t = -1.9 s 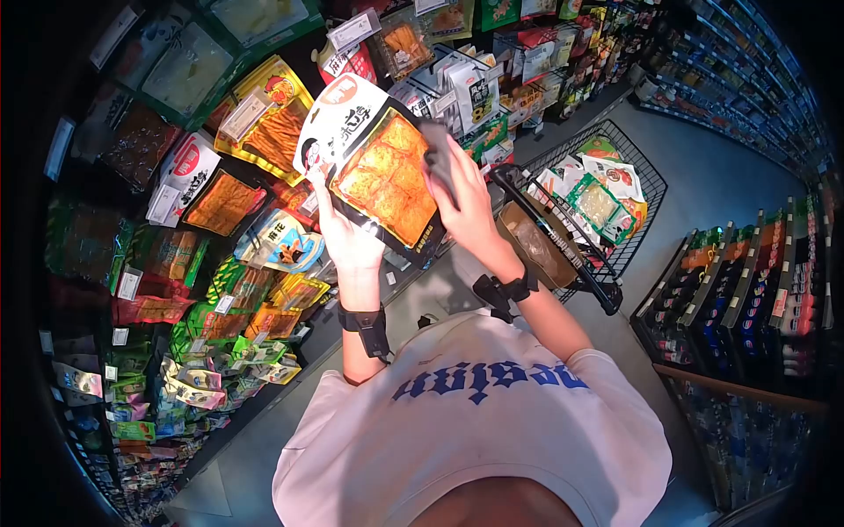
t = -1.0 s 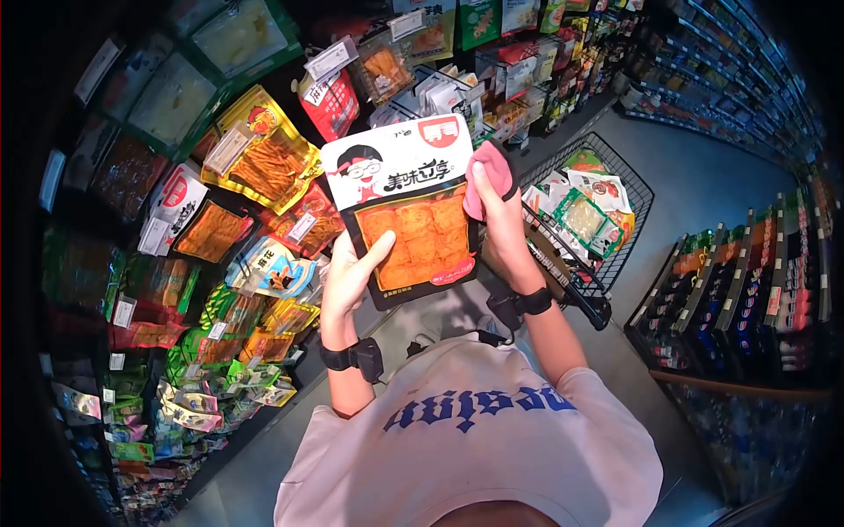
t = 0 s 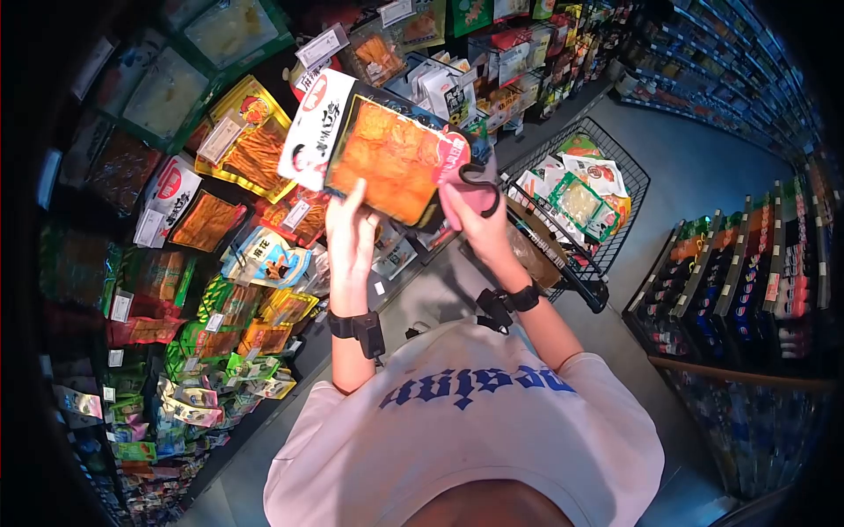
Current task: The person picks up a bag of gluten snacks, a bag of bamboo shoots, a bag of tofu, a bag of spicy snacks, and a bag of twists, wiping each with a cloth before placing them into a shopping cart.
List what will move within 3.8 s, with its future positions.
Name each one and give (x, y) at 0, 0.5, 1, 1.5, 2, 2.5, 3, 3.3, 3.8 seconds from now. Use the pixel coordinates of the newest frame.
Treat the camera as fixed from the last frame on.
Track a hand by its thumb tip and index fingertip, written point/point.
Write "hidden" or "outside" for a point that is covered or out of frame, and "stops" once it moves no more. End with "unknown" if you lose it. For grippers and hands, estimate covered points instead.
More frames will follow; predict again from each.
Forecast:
white and black bag of orange snacks: (376, 152) (423, 212) (423, 220) (420, 243) (449, 243) (406, 182) (410, 223) (419, 248) (386, 185)
pink and gray cloth: (470, 194) (430, 161) (441, 141) (409, 176) (469, 202) (458, 167) (471, 168) (468, 192) (483, 163)
left hand: (352, 183)/(352, 171) (380, 188)/(419, 175) (436, 221)/(401, 164) (429, 245)/(421, 198) (421, 260)/(428, 202) (416, 217)/(397, 180) (410, 240)/(405, 205) (413, 255)/(415, 222) (384, 193)/(364, 172)
right hand: (448, 201)/(451, 180) (414, 212)/(413, 175) (429, 185)/(426, 149) (424, 191)/(420, 169) (453, 204)/(446, 203) (445, 192)/(451, 167) (460, 179)/(455, 168) (457, 186)/(444, 192) (472, 179)/(471, 163)

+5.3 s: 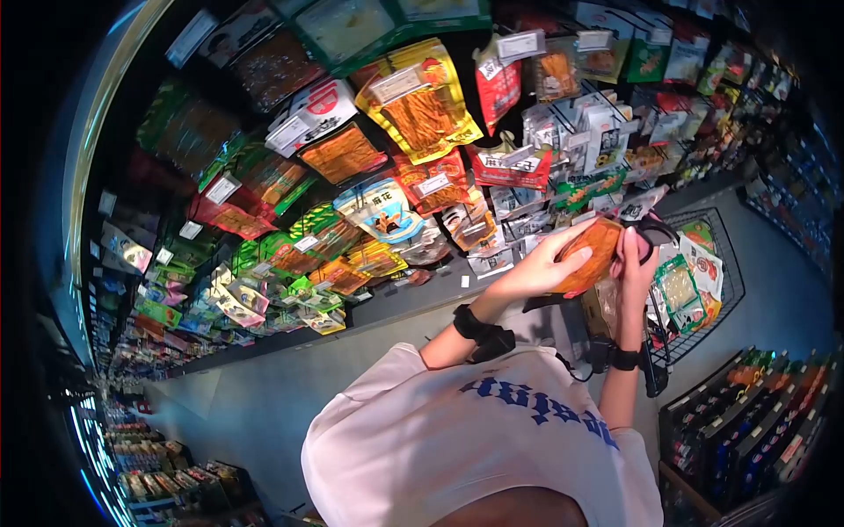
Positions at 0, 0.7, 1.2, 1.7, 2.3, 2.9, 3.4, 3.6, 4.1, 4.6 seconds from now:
white and black bag of orange snacks: (592, 253) (604, 249) (682, 258) (630, 305) stops
pink and gray cloth: (642, 241) (658, 297) (671, 278) (620, 301) (579, 313) (367, 229) (283, 184) (285, 173) (282, 197) (316, 207)
green bag of dried tofu: (268, 178) (268, 178) (268, 178) (268, 178) (268, 178) (268, 178) (266, 184) (272, 188) (272, 189) (306, 222)
black wire shopping cart: (662, 290) (662, 290) (662, 290) (652, 293) (614, 314) (608, 327) stops
left hand: (588, 250)/(590, 216) (614, 240)/(600, 220) (582, 256)/(577, 245) (442, 290)/(449, 278) (331, 314)/(341, 304) (284, 256)/(285, 246) (260, 211)/(249, 200) (261, 203)/(247, 193) (266, 202)/(252, 189) (287, 232)/(288, 212)
right hand: (629, 233)/(636, 228) (654, 293)/(647, 296) (659, 276)/(655, 291) (619, 284)/(622, 290) (567, 308)/(578, 317) (357, 247)/(358, 238) (275, 196)/(274, 184) (272, 182)/(277, 172) (276, 200)/(276, 194) (311, 204)/(314, 198)

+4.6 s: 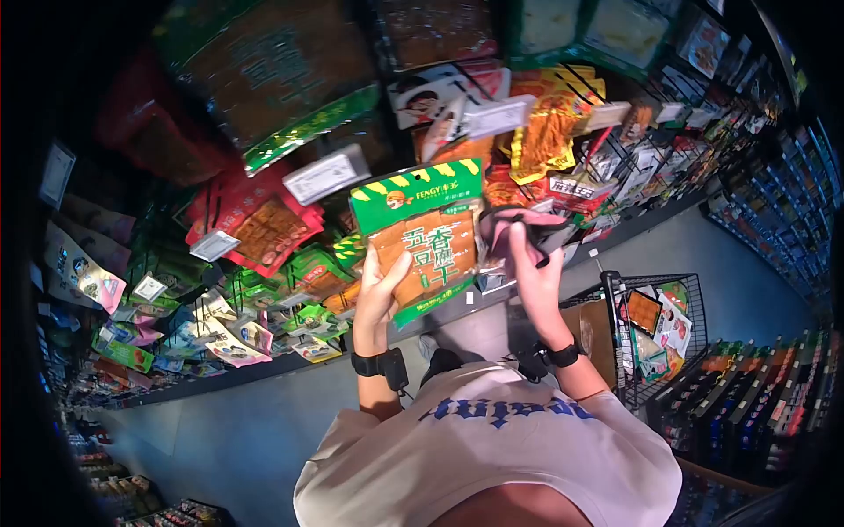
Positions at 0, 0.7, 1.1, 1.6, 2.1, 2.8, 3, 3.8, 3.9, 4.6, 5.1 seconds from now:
pink and gray cloth: (522, 235) (611, 281) (616, 254) (573, 303) (618, 272) (630, 298) (571, 328) (589, 289) (587, 286) (563, 341) (610, 308)
green bag of dried tofu: (422, 244) (581, 292) (562, 308) (577, 258) (549, 257) (568, 258) (558, 256) (564, 318) (566, 321) (554, 264) (552, 280)
left hand: (407, 259)/(390, 228) (565, 315)/(557, 272) (577, 317)/(569, 263) (533, 267)/(562, 258) (525, 253)/(553, 239) (550, 263)/(517, 243) (523, 260)/(547, 242) (547, 271)/(562, 260) (547, 273)/(555, 258) (507, 266)/(541, 245) (525, 267)/(566, 255)
right hand: (513, 230)/(514, 221) (599, 299)/(612, 264) (608, 262)/(597, 264) (556, 331)/(569, 290) (588, 291)/(606, 262) (601, 301)/(607, 276) (554, 349)/(568, 306) (574, 313)/(581, 270) (582, 301)/(586, 264) (560, 372)/(557, 334) (589, 318)/(610, 281)

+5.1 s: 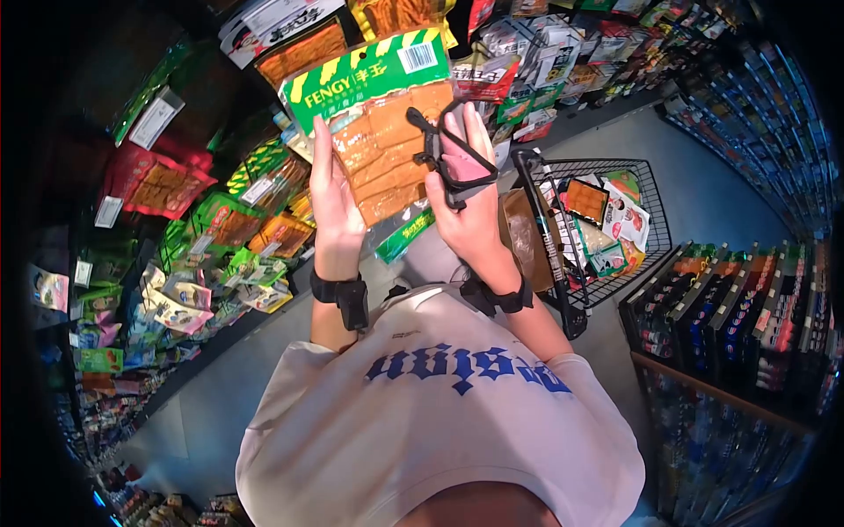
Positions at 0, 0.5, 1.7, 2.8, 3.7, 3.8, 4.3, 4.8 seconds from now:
pink and gray cloth: (458, 158) (487, 168) (502, 171) (524, 177) (505, 139) (525, 139) (585, 170) (632, 233)
green bag of dried tofu: (380, 142) (371, 141) (396, 157) (425, 121) (422, 175) (425, 179) (440, 178) (571, 182)
left hand: (310, 127)/(368, 104) (294, 129)/(336, 104) (306, 129)/(351, 106) (374, 137)/(336, 105) (483, 192)/(462, 144) (491, 214)/(475, 159) (494, 201)/(478, 151) (547, 148)/(541, 98)
right hand: (431, 175)/(446, 124) (450, 166)/(447, 185) (468, 160)/(469, 176) (473, 166)/(479, 158) (479, 140)/(470, 114) (490, 143)/(485, 115) (568, 161)/(554, 188) (613, 209)/(605, 218)

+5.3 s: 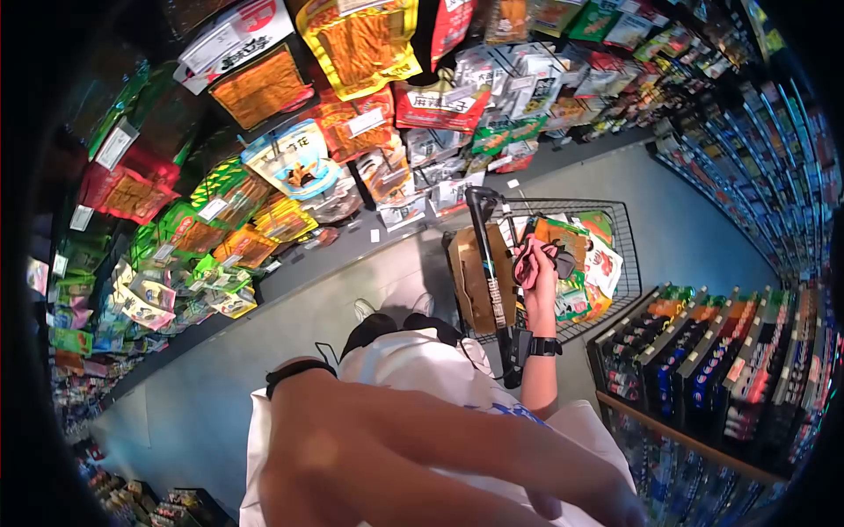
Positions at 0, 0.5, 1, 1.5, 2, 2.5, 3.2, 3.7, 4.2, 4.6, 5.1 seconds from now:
pink and gray cloth: (541, 261) (497, 254) (350, 257) (242, 249) (151, 205) (157, 231) (280, 201) (466, 171) (379, 199) (328, 217) (413, 210)
pink-red bag of spicy skewer snacks: (128, 191) (128, 191) (128, 191) (128, 191) (122, 186) (139, 249) (340, 229) (429, 222) (382, 152) (337, 143) (334, 156)
right hand: (538, 246)/(531, 244) (487, 238)/(481, 235) (343, 240)/(341, 240) (230, 245)/(235, 237) (145, 221)/(142, 193) (146, 239)/(147, 227) (280, 229)/(280, 177) (448, 198)/(466, 170) (371, 228)/(387, 175) (334, 247)/(331, 196) (365, 216)/(371, 196)

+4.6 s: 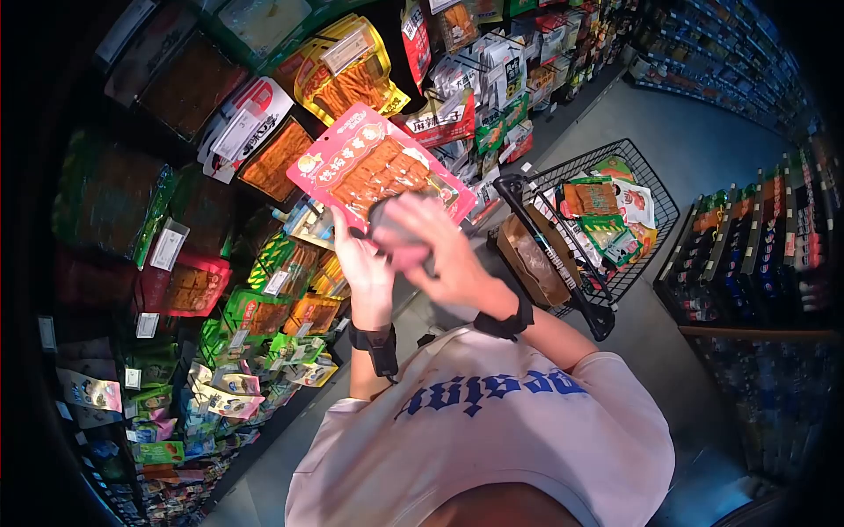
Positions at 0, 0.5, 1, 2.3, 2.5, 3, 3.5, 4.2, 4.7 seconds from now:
pink and gray cloth: (400, 235) (465, 205) (433, 212) (404, 216) (430, 213) (453, 249) (458, 233) (383, 292) (421, 274)
pink-red bag of spicy skewer snacks: (377, 178) (380, 189) (395, 211) (441, 266) (454, 284) (406, 213) (409, 174) (306, 225) (323, 258)
left hand: (332, 207)/(364, 183) (348, 210)/(346, 194) (344, 224)/(386, 184) (402, 230)/(423, 213) (457, 246)/(455, 224) (396, 211)/(392, 187) (422, 235)/(389, 188) (327, 258)/(327, 231) (333, 287)/(320, 259)
right hand: (413, 258)/(397, 216) (429, 224)/(426, 208) (420, 247)/(408, 209) (413, 236)/(409, 206) (429, 198)/(436, 196) (446, 235)/(445, 224) (444, 238)/(446, 213) (379, 277)/(374, 255) (443, 222)/(431, 218)

